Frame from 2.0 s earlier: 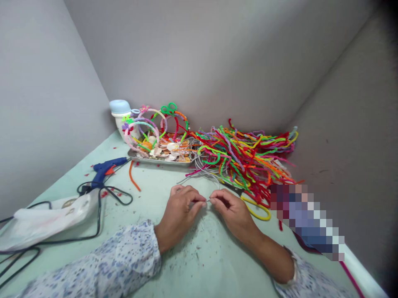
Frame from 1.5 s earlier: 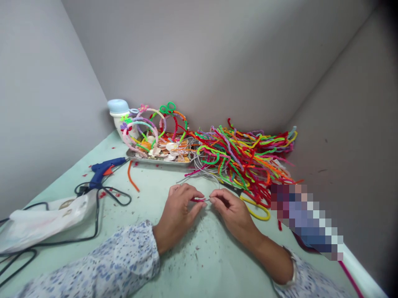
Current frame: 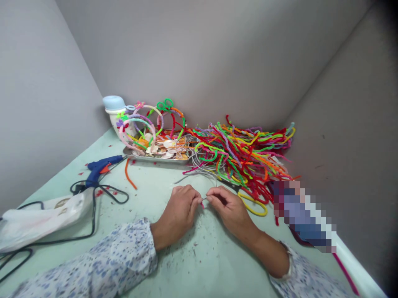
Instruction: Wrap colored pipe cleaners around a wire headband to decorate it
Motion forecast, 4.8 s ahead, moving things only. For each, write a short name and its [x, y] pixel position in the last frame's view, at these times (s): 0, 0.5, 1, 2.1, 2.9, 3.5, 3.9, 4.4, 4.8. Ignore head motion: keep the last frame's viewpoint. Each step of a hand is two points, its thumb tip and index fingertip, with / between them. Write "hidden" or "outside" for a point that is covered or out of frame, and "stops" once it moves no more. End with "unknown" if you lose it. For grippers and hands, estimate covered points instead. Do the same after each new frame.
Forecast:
left hand: [200, 198]/[202, 207] [202, 198]/[202, 208] [198, 207]/[201, 208] [204, 202]/[199, 206] [202, 200]/[198, 208] [201, 197]/[197, 207] [201, 196]/[198, 207] [201, 200]/[202, 198] [202, 200]/[204, 199]

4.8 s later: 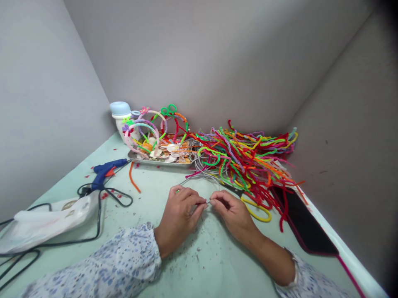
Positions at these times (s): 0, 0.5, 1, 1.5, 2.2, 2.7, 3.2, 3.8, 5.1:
left hand: [206, 204]/[207, 202] [204, 204]/[206, 207] [204, 204]/[207, 207] [204, 206]/[206, 210] [205, 206]/[204, 208] [203, 202]/[205, 212] [204, 202]/[202, 214] [206, 206]/[204, 207] [203, 203]/[204, 205]

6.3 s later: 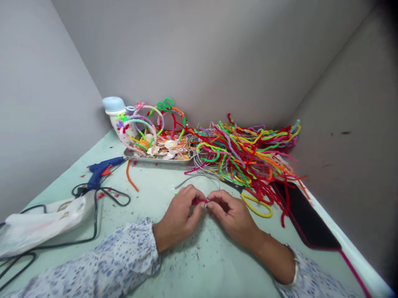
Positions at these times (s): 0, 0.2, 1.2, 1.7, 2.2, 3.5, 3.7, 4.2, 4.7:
wire headband with pink and green wrapping: [200, 190] [201, 190] [206, 190] [207, 191] [207, 192] [203, 184] [203, 182] [207, 185] [206, 188]
right hand: [209, 203]/[207, 202] [209, 203]/[208, 204] [220, 192]/[220, 198] [222, 191]/[219, 199] [225, 189]/[222, 197] [229, 186]/[227, 179] [218, 194]/[214, 197] [214, 198]/[215, 203] [214, 198]/[213, 204]

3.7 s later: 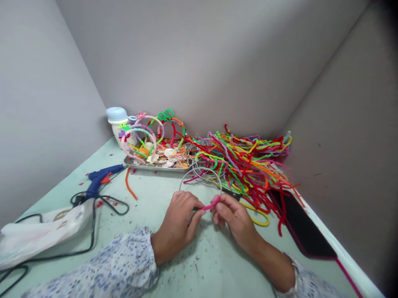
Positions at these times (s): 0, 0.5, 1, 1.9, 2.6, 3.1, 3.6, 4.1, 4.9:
wire headband with pink and green wrapping: [201, 190] [206, 193] [205, 196] [204, 195] [204, 193] [206, 180] [201, 186] [200, 190] [199, 194]
left hand: [203, 212]/[205, 212] [205, 214]/[206, 217] [206, 218]/[207, 219] [205, 217]/[207, 219] [204, 213]/[206, 216] [192, 185]/[193, 190] [201, 205]/[205, 207] [204, 212]/[205, 216] [205, 216]/[206, 216]
right hand: [217, 202]/[213, 205] [213, 206]/[213, 211] [212, 206]/[212, 213] [217, 201]/[209, 205] [215, 201]/[210, 207] [217, 195]/[220, 192] [223, 193]/[216, 193] [209, 204]/[209, 212] [211, 199]/[212, 212]

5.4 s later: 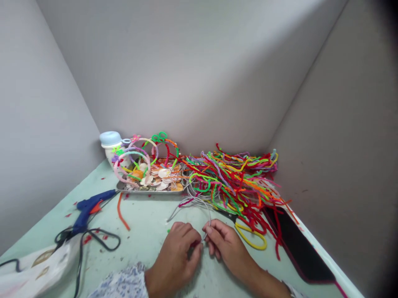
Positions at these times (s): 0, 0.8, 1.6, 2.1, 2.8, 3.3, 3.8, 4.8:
wire headband with pink and green wrapping: [193, 217] [190, 218] [186, 219] [186, 223] [188, 224] stops
yellow pipe cleaner: hidden hidden hidden hidden hidden hidden [236, 157] [263, 115]
left hand: [199, 244]/[201, 249] [199, 246]/[200, 251] [198, 238]/[198, 231] [170, 210]/[173, 208] [170, 209]/[172, 207] [170, 208]/[172, 208] [172, 209]/[173, 208] [175, 211]/[174, 209]
right hand: [206, 226]/[207, 238] [206, 227]/[202, 234] [227, 175]/[223, 174] [227, 174]/[225, 171] [237, 170]/[233, 166] [236, 164]/[233, 157] [239, 156]/[238, 162] [261, 130]/[259, 131]

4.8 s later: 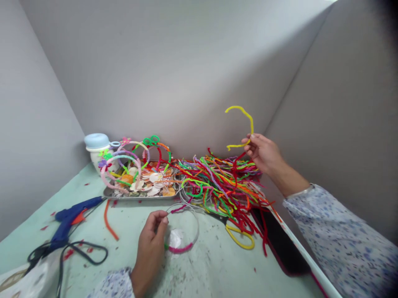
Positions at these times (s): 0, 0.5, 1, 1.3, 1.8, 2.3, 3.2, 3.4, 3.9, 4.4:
yellow pipe cleaner: [251, 124] [228, 159] [210, 208] [214, 211] [217, 209] [225, 204] [227, 197] [225, 200] [221, 205] [218, 209]
left hand: [168, 217]/[166, 216] [178, 241]/[180, 228] [195, 263]/[203, 251] [200, 279]/[208, 260] [205, 262]/[203, 264] [206, 259]/[202, 259] [210, 271]/[208, 260] [204, 258]/[204, 247] [196, 249]/[204, 254] [195, 245]/[199, 258]
right hand: [249, 138]/[248, 138] [233, 170]/[230, 176] [211, 213]/[209, 221] [214, 213]/[212, 218] [218, 210]/[217, 216] [225, 207]/[224, 215] [225, 202]/[226, 210] [224, 202]/[225, 209] [221, 203]/[222, 210] [218, 205]/[219, 212]

